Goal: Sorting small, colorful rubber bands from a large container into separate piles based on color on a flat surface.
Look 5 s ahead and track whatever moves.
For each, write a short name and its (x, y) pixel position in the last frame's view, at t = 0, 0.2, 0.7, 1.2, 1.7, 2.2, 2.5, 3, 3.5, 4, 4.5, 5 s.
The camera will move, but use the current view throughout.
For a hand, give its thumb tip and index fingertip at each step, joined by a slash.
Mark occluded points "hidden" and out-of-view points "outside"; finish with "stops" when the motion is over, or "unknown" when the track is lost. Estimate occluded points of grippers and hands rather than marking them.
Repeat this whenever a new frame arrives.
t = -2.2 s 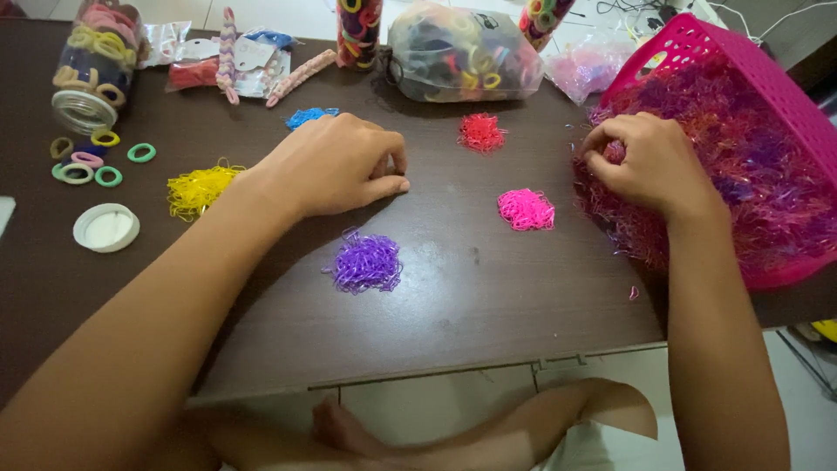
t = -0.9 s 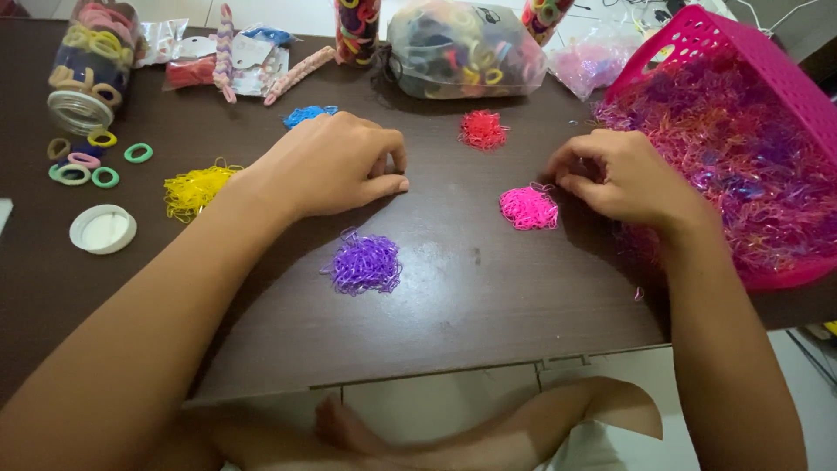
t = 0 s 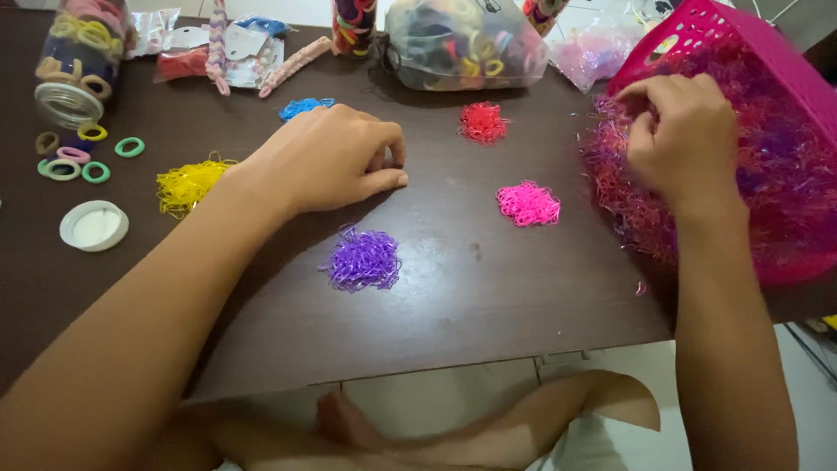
small purple rubber band: hidden hidden (580, 133) (575, 114) (483, 177) (427, 201) (394, 228) (404, 230) (402, 227) stops
left hand: (402, 181)/(390, 169) (402, 181)/(392, 169) (399, 181)/(388, 173) (401, 181)/(388, 171) (455, 191)/(458, 161) (417, 198)/(418, 194) (387, 217)/(386, 223) (412, 209)/(400, 212) (407, 205)/(395, 206) (405, 207)/(395, 206) (402, 205)/(396, 206) (404, 197)/(401, 193)
right hand: (650, 108)/(622, 99) (621, 134)/(614, 125) (590, 129)/(605, 118) (586, 116)/(583, 113) (486, 179)/(489, 168) (522, 131)/(526, 124) (590, 98)/(585, 91) (606, 136)/(598, 130) (631, 151)/(620, 139) (603, 110)/(606, 101) (589, 115)/(603, 103) (579, 104)/(587, 99)

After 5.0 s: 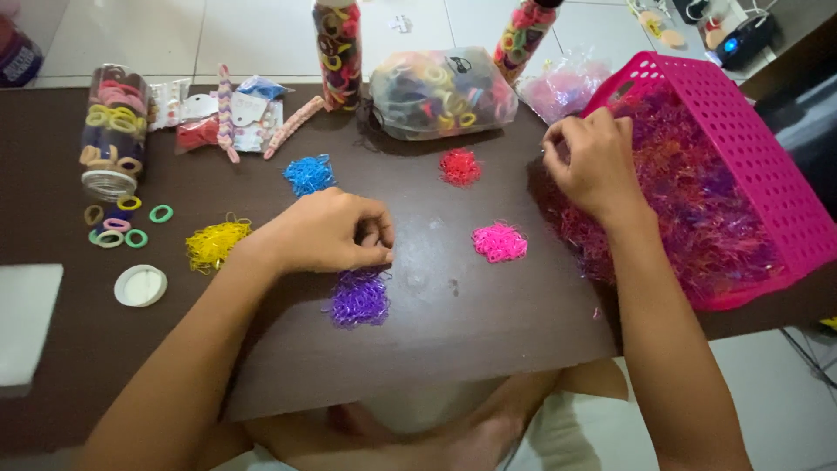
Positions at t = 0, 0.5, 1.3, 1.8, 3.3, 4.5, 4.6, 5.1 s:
small yellow rubber band: hidden hidden (531, 164) (447, 236) hidden hidden hidden hidden
small blue rubber band: hidden hidden hidden hidden (552, 162) (438, 220) (443, 221) hidden
left hand: (388, 257)/(386, 249) (397, 246)/(396, 227) (397, 240)/(398, 221) (441, 238)/(432, 237) (422, 216)/(405, 215) (433, 223)/(435, 217) (435, 223)/(434, 221) (298, 168)/(289, 165)
right hand: (545, 147)/(553, 143) (490, 197)/(493, 193) (535, 165)/(540, 155) (452, 228)/(447, 235) (557, 171)/(562, 161) (449, 221)/(446, 217) (452, 221)/(449, 217) (538, 162)/(539, 149)

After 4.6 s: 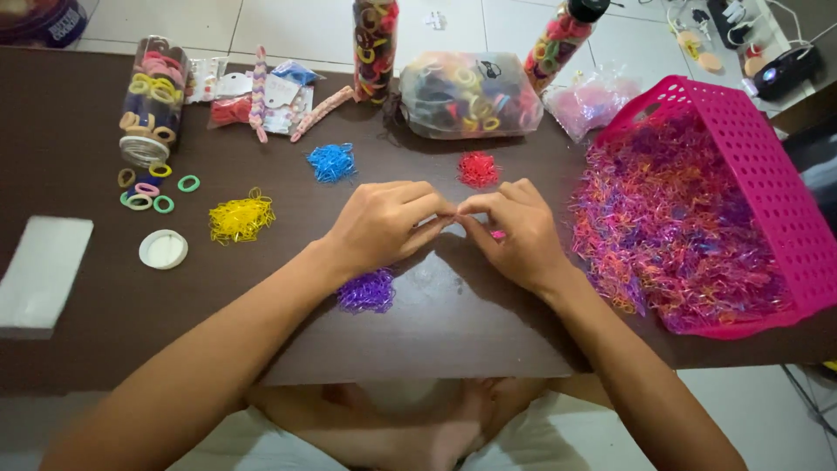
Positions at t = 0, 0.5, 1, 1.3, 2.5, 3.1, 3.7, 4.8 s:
left hand: (448, 217)/(447, 215) (322, 150)/(313, 146) (350, 148)/(344, 119) (367, 176)/(354, 145) (372, 173)/(361, 144) stops
right hand: (464, 218)/(462, 213) (555, 170)/(558, 157) (613, 175)/(597, 164) (568, 200)/(572, 187) (628, 159)/(601, 146) (606, 172)/(606, 163) (592, 173)/(593, 162) (586, 177)/(596, 172)

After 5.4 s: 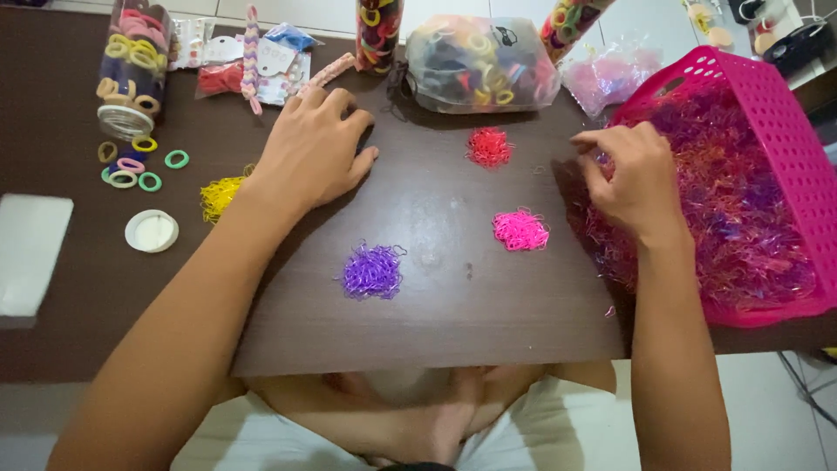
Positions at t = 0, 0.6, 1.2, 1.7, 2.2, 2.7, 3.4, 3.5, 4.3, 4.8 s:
small pink rubber band: (574, 147) (526, 201) hidden hidden hidden hidden hidden hidden hidden hidden
small purple rubber band: hidden hidden hidden hidden (495, 196) (453, 234) (407, 274) (407, 272) hidden hidden
left hand: (376, 150)/(364, 121) (375, 150)/(365, 123) (377, 150)/(364, 122) (376, 149)/(364, 122) (459, 204)/(471, 162) (448, 243)/(443, 232) (413, 267)/(406, 266) (413, 264)/(408, 262) (417, 248)/(423, 217) (417, 248)/(424, 217)
right hand: (584, 157)/(577, 140) (535, 195)/(533, 203) (602, 159)/(572, 143) (589, 156)/(595, 140) (499, 197)/(507, 181) (491, 201)/(481, 199) (610, 139)/(594, 134) (623, 146)/(599, 136) (603, 169)/(614, 153) (604, 163)/(610, 157)

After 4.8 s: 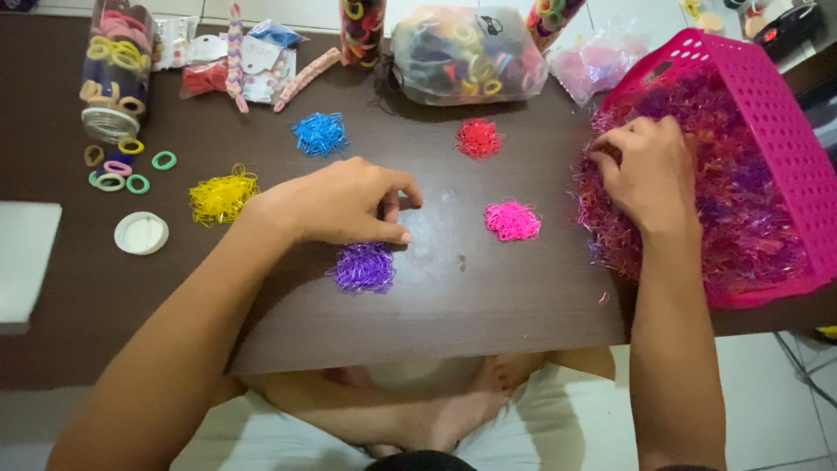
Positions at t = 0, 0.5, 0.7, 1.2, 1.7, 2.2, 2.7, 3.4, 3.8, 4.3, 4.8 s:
small yellow rubber band: hidden hidden (564, 147) (466, 207) (460, 193) (243, 170) hidden hidden hidden hidden hidden
left hand: (406, 243)/(413, 212) (406, 242)/(414, 212) (411, 238)/(418, 207) (468, 212)/(458, 205) (450, 196)/(446, 198) (234, 163)/(205, 168) (336, 142)/(308, 92) (363, 167)/(343, 80) stops
right hand: (593, 151)/(599, 146) (597, 147)/(600, 141) (565, 153)/(567, 138) (479, 206)/(474, 197) (492, 189)/(489, 186) (610, 145)/(604, 141) (602, 150)/(600, 141) (581, 146)/(601, 135) (592, 140)/(603, 130) (598, 130)/(598, 121) (592, 129)/(595, 136)

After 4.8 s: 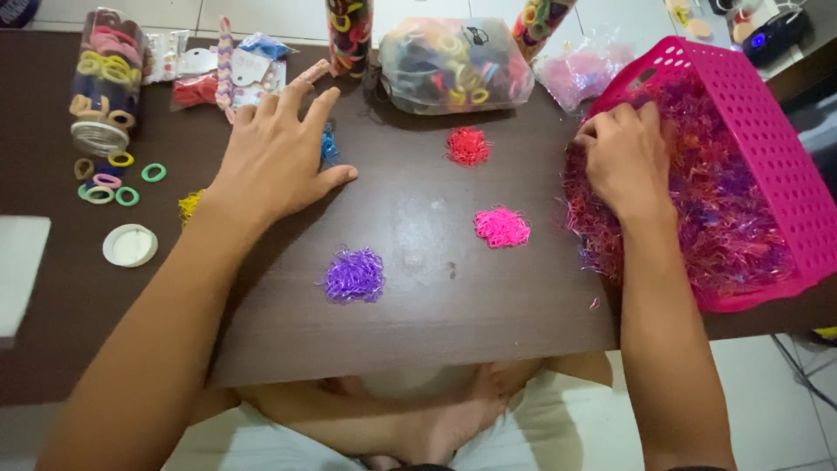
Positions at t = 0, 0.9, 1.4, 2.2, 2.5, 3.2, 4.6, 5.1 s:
small blue rubber band: hidden (528, 163) (447, 213) hidden hidden hidden hidden hidden
left hand: (353, 176)/(332, 89) (355, 175)/(346, 92) (449, 219)/(444, 207) (325, 123)/(321, 103) (354, 158)/(338, 128) (353, 168)/(345, 128) (336, 160)/(327, 120) (335, 151)/(329, 129)
right hand: (580, 134)/(584, 141) (531, 165)/(547, 155) (449, 210)/(457, 218) (501, 168)/(501, 169) (499, 173)/(500, 173) (497, 179)/(500, 173) (489, 193)/(494, 183) (532, 159)/(534, 151)

